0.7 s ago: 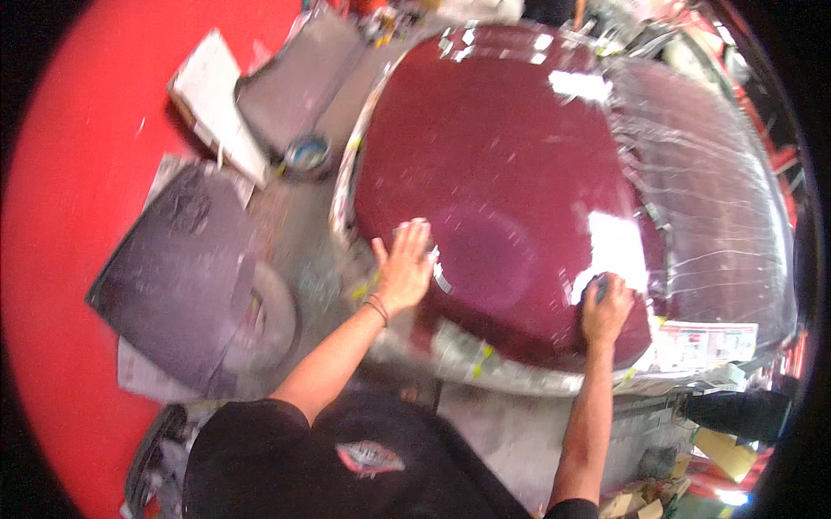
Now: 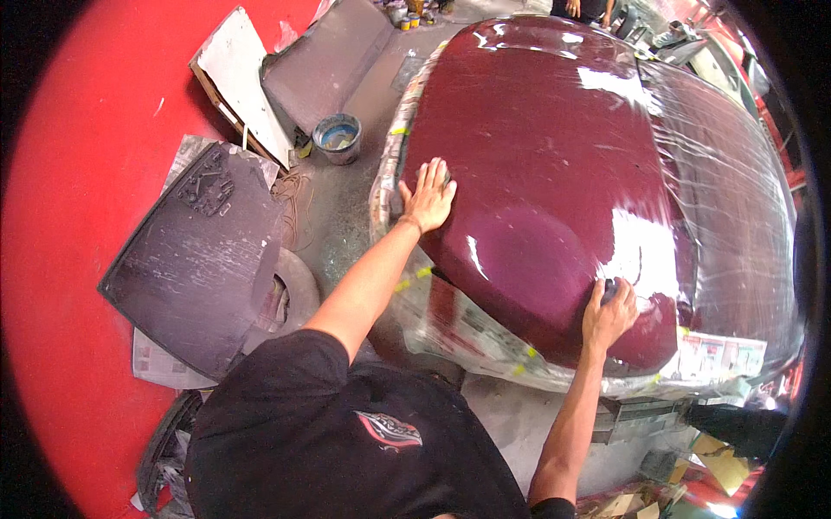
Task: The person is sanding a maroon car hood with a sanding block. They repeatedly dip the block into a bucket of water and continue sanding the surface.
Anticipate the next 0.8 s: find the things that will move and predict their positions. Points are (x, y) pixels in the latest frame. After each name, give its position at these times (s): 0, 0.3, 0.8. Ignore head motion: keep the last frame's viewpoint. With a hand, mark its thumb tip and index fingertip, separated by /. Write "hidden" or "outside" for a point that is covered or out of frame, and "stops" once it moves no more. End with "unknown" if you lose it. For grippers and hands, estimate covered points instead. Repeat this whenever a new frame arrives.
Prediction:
sanding block: (436, 178) (427, 216) (506, 231)
left hand: (453, 190)/(441, 166) (444, 232)/(438, 201) (500, 264)/(520, 236)
right hand: (609, 283)/(624, 280) (614, 306)/(626, 303) (605, 309)/(620, 307)

